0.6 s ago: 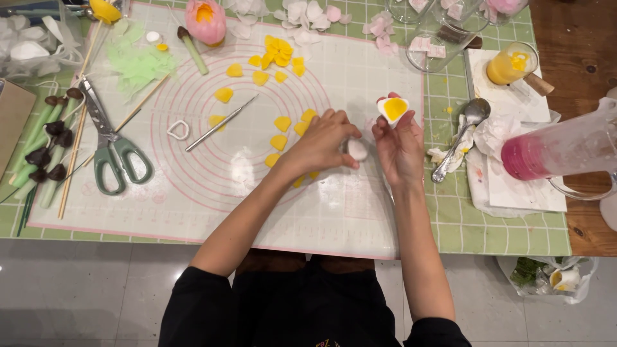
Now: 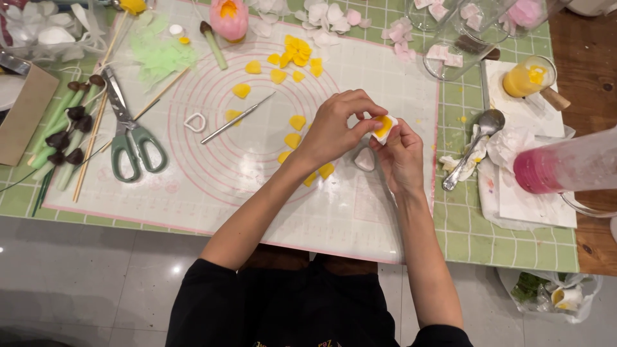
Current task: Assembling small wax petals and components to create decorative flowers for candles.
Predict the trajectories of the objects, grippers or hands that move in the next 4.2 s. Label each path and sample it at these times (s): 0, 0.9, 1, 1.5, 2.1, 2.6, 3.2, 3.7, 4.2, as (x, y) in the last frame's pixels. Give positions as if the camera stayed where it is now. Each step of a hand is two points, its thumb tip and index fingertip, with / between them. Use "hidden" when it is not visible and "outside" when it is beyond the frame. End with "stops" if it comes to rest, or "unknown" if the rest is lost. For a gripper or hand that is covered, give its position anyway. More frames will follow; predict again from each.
white petal mold half with pegs: (385, 129) (388, 124) (388, 124) (376, 127) (368, 121) (369, 121) (383, 117) stops
yellow wax petal: (383, 126) (384, 121) (384, 122) (367, 119) (207, 29) (236, 61) (236, 71) stops
thin metal sculpting tool: (237, 118) (237, 118) (237, 118) (237, 118) (237, 118) (237, 118) (237, 118) (249, 120) (251, 134)
left hand: (375, 124)/(382, 113) (378, 125)/(384, 110) (378, 125)/(383, 110) (364, 114)/(358, 110) (199, 25)/(192, 1) (230, 58)/(235, 42) (232, 126)/(226, 120) (219, 133)/(220, 129) (235, 141)/(238, 134)
right hand: (397, 124)/(379, 120) (397, 132)/(381, 118) (396, 131)/(381, 118) (387, 137)/(369, 121) (383, 127)/(366, 113) (372, 131)/(370, 107) (403, 111)/(389, 103) (400, 111)/(386, 103) (399, 110)/(384, 103)

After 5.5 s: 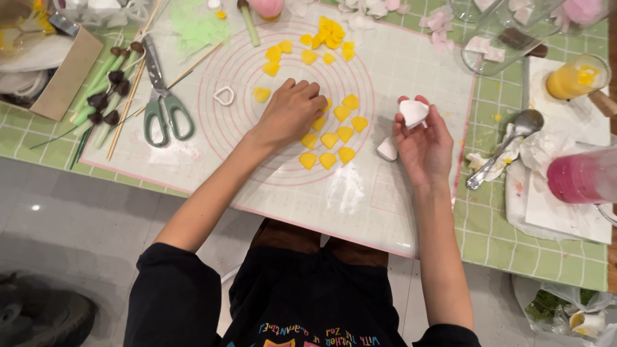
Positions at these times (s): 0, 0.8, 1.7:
white petal mold half with pegs: (414, 113) (395, 114) (399, 113)
yellow wax petal: (326, 104) (394, 112) (398, 115)
left hand: (321, 113)/(319, 109) (386, 120)/(391, 112) (377, 131)/(386, 122)
right hand: (436, 108)/(421, 99) (411, 111)/(394, 115) (412, 113)/(391, 105)

